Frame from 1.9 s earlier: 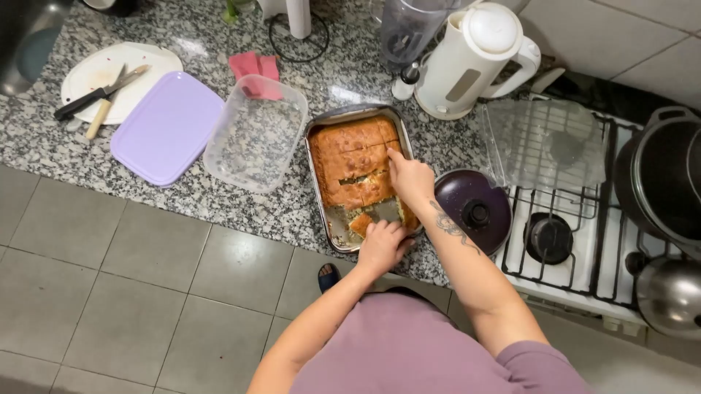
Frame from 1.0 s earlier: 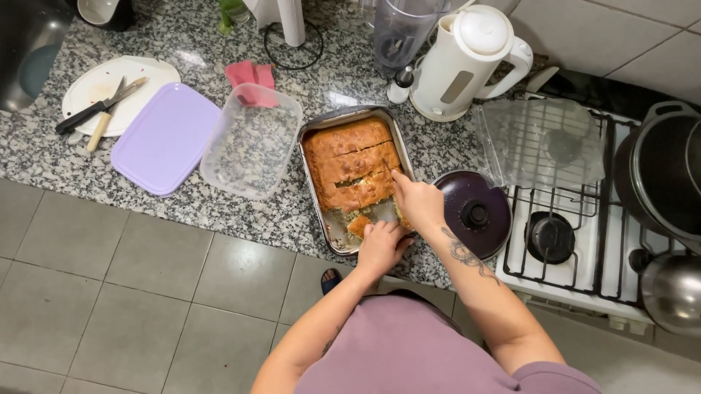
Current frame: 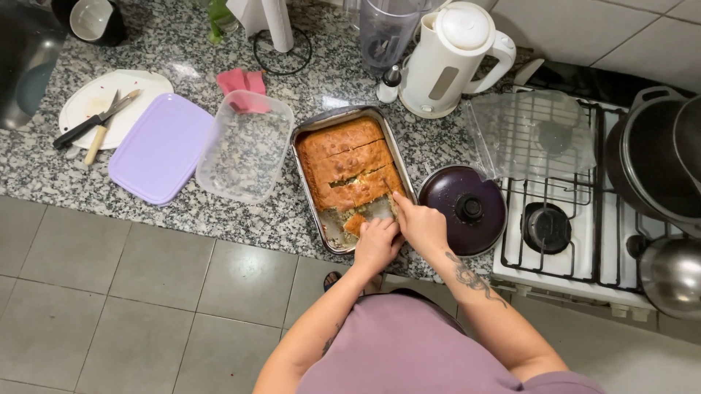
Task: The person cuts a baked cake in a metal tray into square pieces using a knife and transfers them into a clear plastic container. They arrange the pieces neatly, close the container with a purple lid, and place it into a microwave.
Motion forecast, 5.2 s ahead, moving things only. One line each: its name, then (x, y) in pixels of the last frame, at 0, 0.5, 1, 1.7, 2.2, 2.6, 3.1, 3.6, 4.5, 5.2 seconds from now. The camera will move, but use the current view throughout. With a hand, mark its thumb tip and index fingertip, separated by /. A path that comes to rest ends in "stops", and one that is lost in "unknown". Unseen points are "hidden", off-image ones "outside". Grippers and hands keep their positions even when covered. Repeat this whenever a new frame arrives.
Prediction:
black-handled table knife: (389, 192) (392, 198) (399, 225) (443, 196) (436, 186) (440, 185) (440, 181) (444, 180) (427, 178) (390, 189)
rectangular cake piece with crumbly edge: hidden hidden (371, 187) (376, 183) (374, 185) (371, 184) (370, 187) (376, 191) (255, 167) (253, 182)
left hand: (403, 239)/(396, 235) (401, 241)/(395, 238) (403, 239)/(400, 233) (373, 207)/(370, 171) (375, 203)/(374, 178) (375, 202)/(373, 170) (377, 207)/(373, 178) (387, 204)/(381, 176) (251, 177)/(252, 158) (324, 203)/(345, 176)
right hand: (398, 208)/(394, 197) (401, 215)/(395, 200) (416, 234)/(408, 224) (462, 219)/(453, 221) (448, 200)/(443, 211) (454, 203)/(448, 212) (456, 202)/(449, 209) (460, 200)/(453, 208) (436, 201)/(432, 208) (363, 209)/(382, 212)

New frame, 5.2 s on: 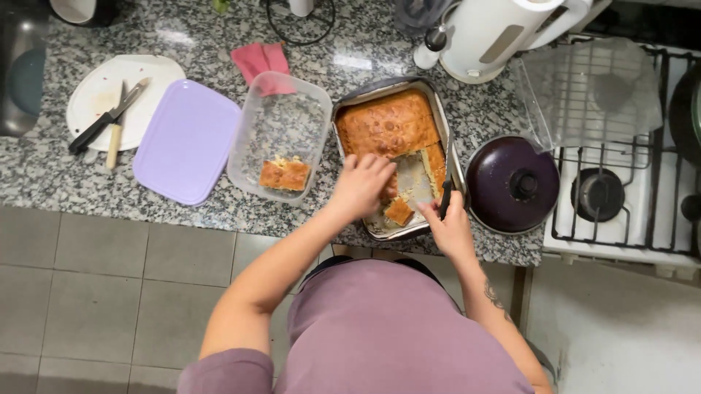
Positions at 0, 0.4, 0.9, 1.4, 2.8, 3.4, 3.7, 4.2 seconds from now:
black-handled table knife: (448, 181) (465, 171) (467, 170) (490, 184) (427, 176) (412, 167) (412, 178) (415, 197)
rectangular metal baking tray: (396, 159) (402, 162) (402, 161) (400, 159) (402, 157) (393, 158) (402, 178) (412, 176)
small square cake piece: (388, 186) (333, 161) (264, 172) (254, 169) stops
left hand: (372, 198)/(393, 167) (328, 181)/(334, 142) (260, 165)/(261, 156) (443, 189)/(420, 174) (361, 187)/(342, 157) (347, 197)/(337, 162) (349, 207)/(343, 169) (423, 168)/(434, 151)
right hand: (419, 205)/(438, 205) (441, 201)/(456, 202) (445, 195)/(460, 199) (465, 208)/(478, 207) (435, 203)/(433, 184) (412, 193)/(413, 173) (405, 189)/(418, 187) (415, 213)/(420, 215)

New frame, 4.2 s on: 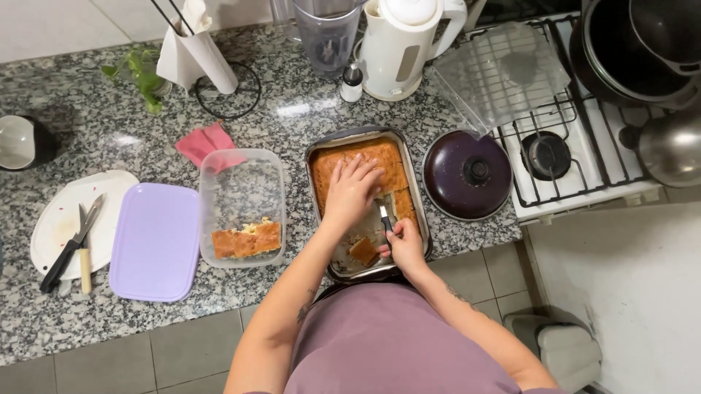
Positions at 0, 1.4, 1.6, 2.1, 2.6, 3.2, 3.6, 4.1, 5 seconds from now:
black-handled table knife: (384, 217) (408, 211) (411, 210) (405, 147) (378, 159) (383, 170) (398, 167) (282, 186) (264, 193)
oblong golden cake piece: hidden (376, 183) (379, 190) (375, 191) (378, 203) (382, 204) (384, 198) (234, 197) (246, 215)
square golden cake piece: hidden (394, 176) (390, 176) (388, 174) (388, 178) (391, 179) (395, 171) (290, 203) (269, 209)
left hand: (379, 190)/(383, 172) (398, 212)/(395, 160) (397, 217)/(387, 152) (381, 221)/(368, 166) (381, 221)/(373, 181) (402, 230)/(381, 186) (398, 217)/(380, 186) (247, 203)/(219, 179) (247, 199)/(245, 195)
right hand: (389, 231)/(395, 231) (419, 224)/(430, 226) (428, 227)/(434, 225) (414, 192)/(412, 153) (405, 183)/(388, 159) (406, 184)/(391, 166) (412, 181)/(406, 166) (298, 219)/(291, 194) (265, 224)/(274, 221)

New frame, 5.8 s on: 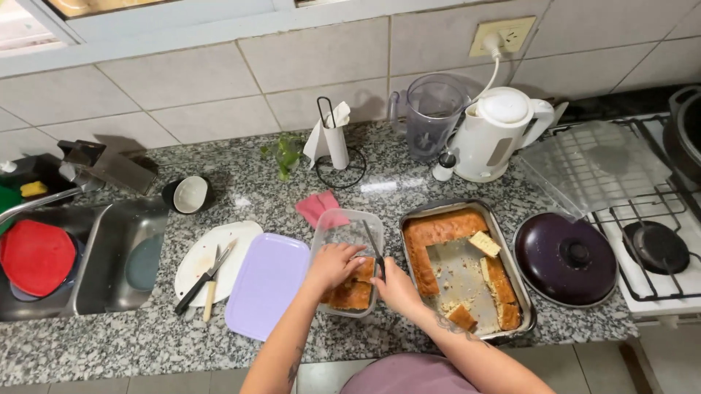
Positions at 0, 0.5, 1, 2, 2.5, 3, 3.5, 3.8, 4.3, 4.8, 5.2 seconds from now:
black-handled table knife: (376, 250) (506, 258) (525, 231) (480, 219) (479, 234) (520, 248) (458, 211) (440, 204) (452, 204) (475, 189) (394, 202)
rectangular metal baking tray: (467, 270) (467, 270) (467, 270) (472, 265) (472, 264) (476, 263) (463, 257) stops
small rectangular cake piece: (484, 244) (484, 244) (489, 250) (457, 276) stops
large cake slab: (453, 227) (453, 227) (453, 227) (453, 227) (453, 227) (464, 230) (450, 229) (447, 229) (457, 238) (451, 223) (366, 229)
left hand: (365, 258)/(365, 248) (412, 264)/(409, 246) (483, 243)/(493, 233) (430, 261)/(412, 246) (430, 265)/(411, 249) (432, 249)/(415, 236) (441, 229)/(423, 223) (443, 228)/(423, 217) (450, 239)/(435, 228) (441, 208)/(427, 201) (355, 225)/(345, 211)
right hand: (373, 278)/(381, 276) (519, 272)/(519, 263) (540, 246)/(539, 239) (492, 243)/(486, 226) (493, 254)/(482, 235) (538, 258)/(529, 244) (484, 224)/(476, 214) (471, 222)/(467, 215) (474, 233)/(468, 216) (464, 221)/(470, 202) (385, 229)/(395, 213)

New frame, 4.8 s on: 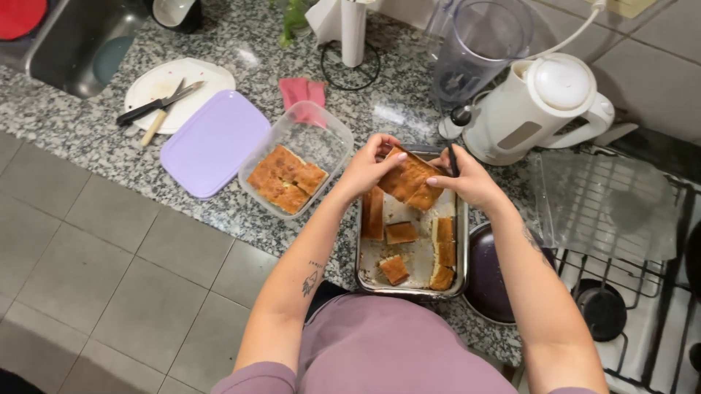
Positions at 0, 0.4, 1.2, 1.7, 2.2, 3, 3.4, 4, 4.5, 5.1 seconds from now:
black-handled table knife: (451, 156) (359, 122) (342, 104) (383, 121) (491, 221) (482, 213) (478, 213) (394, 178) (362, 169) (412, 164)
large cake slab: (412, 180) (320, 137) (311, 134) stops
left hand: (404, 157)/(398, 143) (305, 124)/(304, 104) (305, 144)/(296, 105) (281, 127)/(281, 111) (269, 165)/(269, 145) (313, 165)/(285, 140) (314, 164)/(286, 140) (249, 179)/(232, 158) (243, 197)/(229, 178) (250, 177)/(242, 163)
right hand: (419, 183)/(439, 167) (333, 146)/(354, 135) (345, 136)/(349, 131) (357, 142)/(375, 147) (464, 234)/(478, 242) (457, 227)/(470, 238) (454, 224)/(468, 236) (374, 201)/(391, 201) (344, 195)/(361, 192) (388, 182)/(403, 187)

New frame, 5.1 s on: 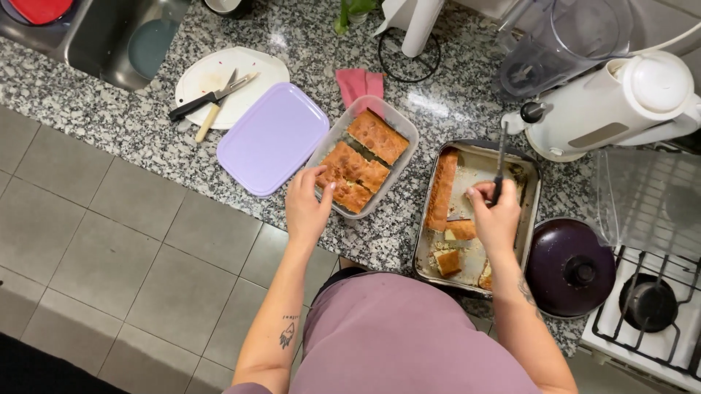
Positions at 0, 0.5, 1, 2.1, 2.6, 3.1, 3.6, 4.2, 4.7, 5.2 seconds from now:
black-handled table knife: (499, 170) (521, 218) (444, 149) (580, 251) (572, 225) (572, 240) (543, 236) (466, 248) (464, 250) (480, 247)
small rectangular cake piece: (460, 230) (460, 230) (460, 230) (468, 243) (398, 142) stops
left hand: (333, 184)/(325, 169) (436, 224)/(438, 210) (425, 277)/(429, 242) (463, 242)/(469, 232) (399, 136)/(391, 127) (403, 152)/(393, 131) (438, 230)/(438, 204) (436, 246)/(436, 220) (426, 234)/(439, 206) (440, 239)/(449, 207)
right hand: (471, 187)/(489, 193) (491, 229)/(506, 232) (446, 172)/(455, 155) (576, 263)/(561, 273) (570, 238)/(554, 252) (568, 252)/(553, 264) (544, 250)/(536, 251) (466, 251)/(465, 243) (461, 252)/(460, 243) (482, 253)/(481, 242)

